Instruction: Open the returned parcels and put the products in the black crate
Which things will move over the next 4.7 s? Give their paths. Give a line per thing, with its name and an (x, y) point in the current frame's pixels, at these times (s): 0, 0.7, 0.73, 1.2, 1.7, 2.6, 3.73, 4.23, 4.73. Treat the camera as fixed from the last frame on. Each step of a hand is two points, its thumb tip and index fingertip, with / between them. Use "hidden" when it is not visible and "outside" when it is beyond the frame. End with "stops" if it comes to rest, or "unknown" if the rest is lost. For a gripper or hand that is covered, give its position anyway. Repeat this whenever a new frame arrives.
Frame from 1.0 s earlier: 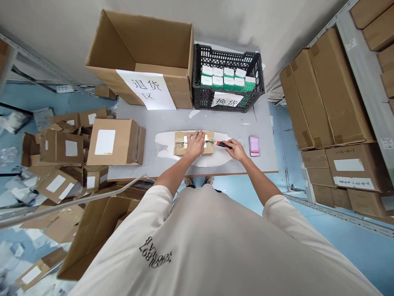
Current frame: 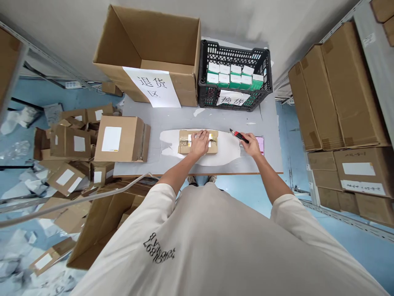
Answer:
small taped cardboard parcel: (198, 141) (199, 142) (199, 142) (199, 142) (207, 144) (211, 138) (210, 148) stops
red and black utility knife: (240, 136) (228, 144) (229, 143) (224, 140) (229, 141) (231, 146) (235, 140) (233, 136) (210, 146)
left hand: (208, 140)/(210, 132) (209, 141)/(210, 132) (209, 141)/(210, 132) (193, 155)/(190, 138) (196, 149)/(193, 137) (195, 149)/(196, 143) (194, 149)/(190, 132) (196, 151)/(196, 146) (195, 158)/(200, 155)
right hand: (238, 141)/(237, 134) (230, 147)/(227, 140) (231, 147)/(228, 140) (223, 145)/(224, 141) (226, 142)/(228, 141) (227, 145)/(230, 146) (232, 141)/(234, 141) (231, 139)/(230, 137) (210, 147)/(208, 147)

